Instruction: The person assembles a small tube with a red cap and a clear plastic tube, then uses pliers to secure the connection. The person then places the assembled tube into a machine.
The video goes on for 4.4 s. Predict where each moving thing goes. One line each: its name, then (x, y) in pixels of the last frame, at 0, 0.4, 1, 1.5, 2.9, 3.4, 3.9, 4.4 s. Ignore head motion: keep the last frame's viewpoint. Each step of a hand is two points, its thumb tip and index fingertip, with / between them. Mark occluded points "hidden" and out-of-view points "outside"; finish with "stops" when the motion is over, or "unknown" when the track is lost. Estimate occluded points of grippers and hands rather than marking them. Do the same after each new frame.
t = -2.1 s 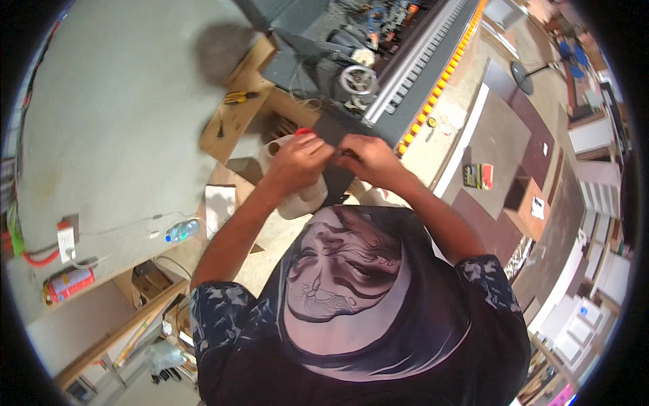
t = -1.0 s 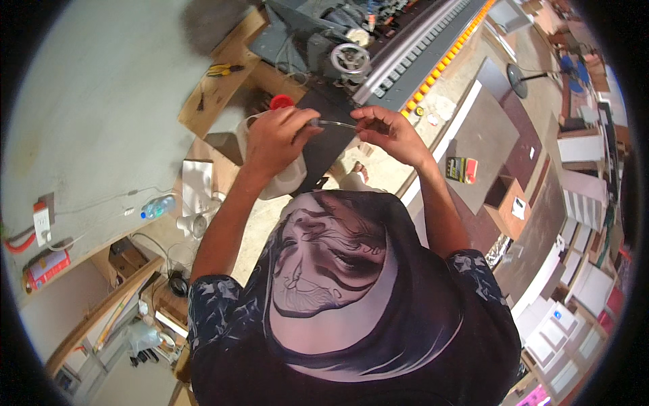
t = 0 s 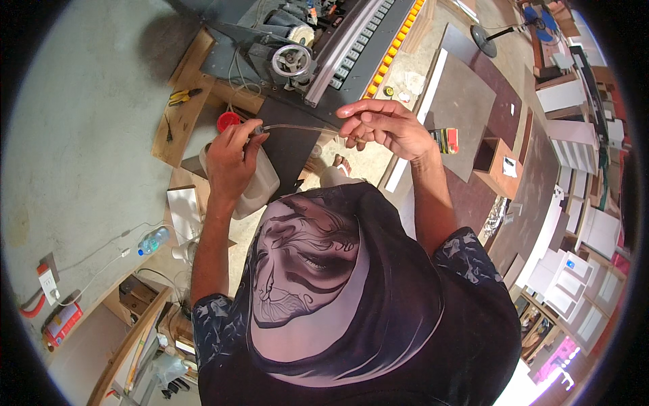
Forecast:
clear plastic tube with grey connector: (289, 126) (291, 124) (289, 124) (284, 131) (276, 134) (267, 130) (276, 125) (274, 121)
right hand: (366, 116)/(343, 115) (372, 110)/(352, 102) (369, 110)/(354, 98) (349, 134)/(339, 120) (287, 149)/(288, 130) (287, 155)/(282, 128) (306, 128)/(305, 109) (306, 117)/(306, 114)

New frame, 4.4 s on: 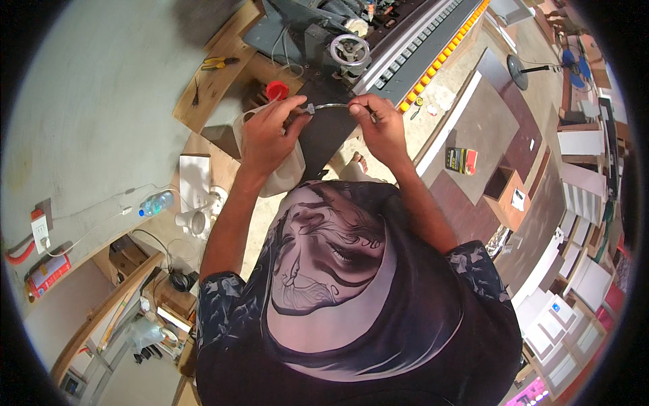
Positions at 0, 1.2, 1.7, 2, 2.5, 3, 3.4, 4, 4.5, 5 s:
clear plastic tube with grey connector: (320, 106) (327, 95) (311, 90) (309, 90) (317, 91) (307, 111) stops
left hand: (307, 119)/(303, 99) (305, 114)/(300, 106) (305, 109)/(298, 106) (305, 109)/(297, 108) (301, 107)/(295, 103) (291, 109)/(291, 102) (292, 112)/(294, 104) unknown
right hand: (352, 109)/(352, 106) (396, 74)/(393, 64) (394, 26)/(373, 15) (383, 21)/(361, 8) (383, 93)/(375, 87) (342, 137)/(338, 131) (332, 143)/(326, 136) stops

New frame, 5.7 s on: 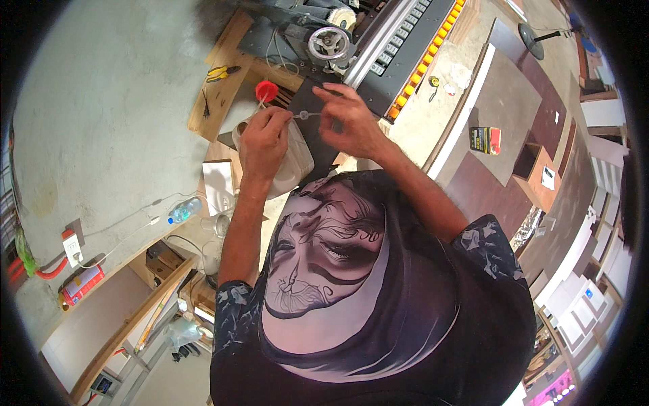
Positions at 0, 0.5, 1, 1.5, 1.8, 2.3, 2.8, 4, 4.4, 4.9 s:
yellow-handled pliers: (221, 73) (221, 73) (221, 73) (212, 76) (212, 78) (210, 82) (417, 63) (403, 120) (334, 124) (359, 123)
left hand: (287, 122)/(288, 115) (291, 124)/(294, 115) (312, 127)/(310, 121) (321, 162)/(316, 141) (322, 164)/(319, 150) (299, 124)/(301, 117) (287, 120)/(286, 113) (278, 122)/(283, 113) stops
right hand: (322, 130)/(321, 106) (307, 99)/(303, 72) (230, 75)/(222, 74) (235, 88)/(232, 86) (232, 94)/(229, 92) (225, 82)/(221, 81) (435, 18)/(378, 6) (358, 120)/(370, 97) (354, 128)/(354, 110) (353, 127)/(354, 104)

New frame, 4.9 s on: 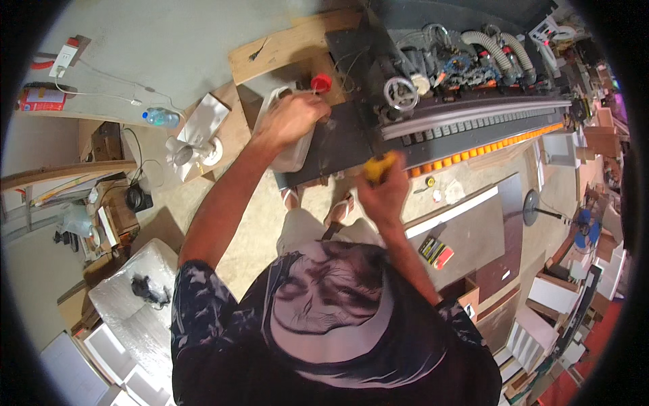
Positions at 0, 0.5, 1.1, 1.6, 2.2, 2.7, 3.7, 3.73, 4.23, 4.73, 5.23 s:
clear plastic tube with grey connector: (330, 123) (336, 111) (340, 115) (339, 115) (340, 115) (341, 112) (310, 89) (307, 88) (282, 78) (277, 68) (297, 67)
red cap: (321, 83) (321, 70) (324, 87) (325, 87) (324, 83) (324, 85) (301, 62) (298, 61) (290, 61) (303, 59) (315, 57)
yellow-handled pliers: (378, 165) (367, 150) (388, 159) (395, 167) stops
left hand: (312, 114)/(317, 110) (312, 122)/(320, 117) (320, 105)/(321, 98) (322, 104)/(323, 98) (322, 104)/(327, 93) (291, 84)/(283, 81) (265, 49)/(271, 52) (264, 46)/(272, 51) (247, 45)/(262, 46) (276, 83)/(278, 75) (273, 74)/(278, 77)
right hand: (363, 165)/(379, 150) (353, 178)/(369, 165) (381, 167)/(397, 152) (389, 127)/(383, 120) (348, 122)/(341, 117) (351, 119)/(343, 116) (310, 101)/(310, 90) (305, 100)/(305, 89) (271, 93)/(274, 86) (279, 61)/(282, 64) (298, 79)/(289, 68)

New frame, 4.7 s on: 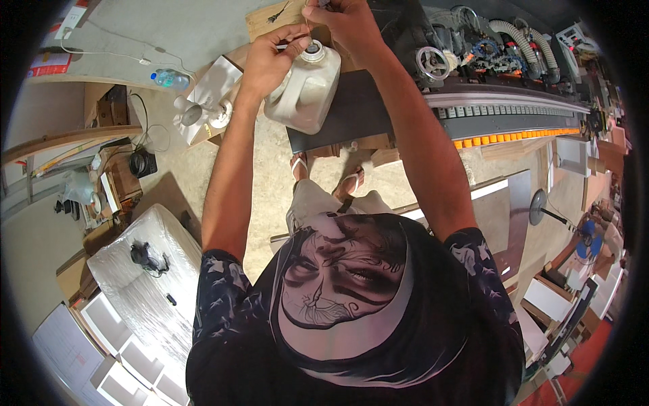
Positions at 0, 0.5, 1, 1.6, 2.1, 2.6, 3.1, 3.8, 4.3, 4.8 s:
clear plastic tube with grey connector: (308, 20) (329, 23) (325, 38) (328, 37) (328, 38) (319, 27) (322, 56) (337, 45) (347, 26) outside
red cap: (337, 16) (350, 16) (345, 20) (344, 23) (333, 23) (336, 21) (319, 26) (337, 25) (337, 29) (351, 12)
right hand: (311, 14)/(314, 17) (330, 35)/(320, 24) (330, 48)/(318, 36) (327, 48)/(319, 37) (328, 49)/(320, 38) (325, 57)/(316, 41) (326, 67)/(317, 52) (335, 60)/(331, 43) (350, 37)/(341, 24) outside

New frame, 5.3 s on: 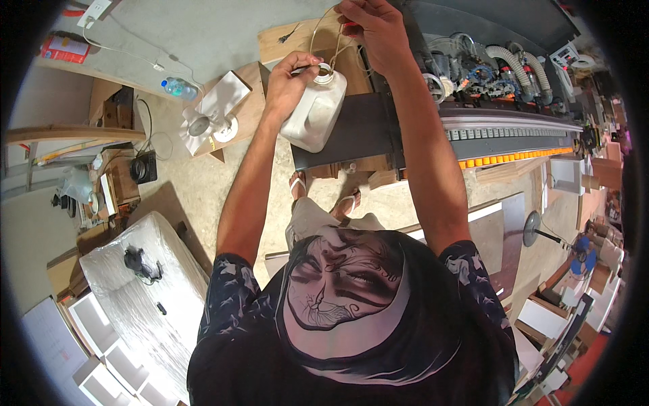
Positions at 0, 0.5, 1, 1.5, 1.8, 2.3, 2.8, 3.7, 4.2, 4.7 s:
clear plastic tube with grey connector: (332, 10) (336, 4) (342, 4) (340, 4) (339, 3) outside (327, 0) (322, 49) (320, 57) (318, 51)
red cap: (348, 24) (341, 27) hidden hidden hidden hidden hidden hidden hidden (358, 55)
left hand: (316, 69)/(317, 64) (316, 70)/(317, 64) (316, 71)/(316, 63) (314, 73)/(315, 65) (316, 72)/(317, 64) (315, 72)/(316, 65) (316, 71)/(316, 64) (315, 56)/(319, 44) (325, 61)/(324, 53) (306, 51)/(314, 50)
right hand: (342, 4)/outside (333, 8)/outside (338, 10)/outside (338, 9)/outside (334, 12)/outside (332, 5)/outside (322, 5)/outside (321, 61)/(338, 41) (330, 69)/(348, 55) (403, 171)/(419, 156)

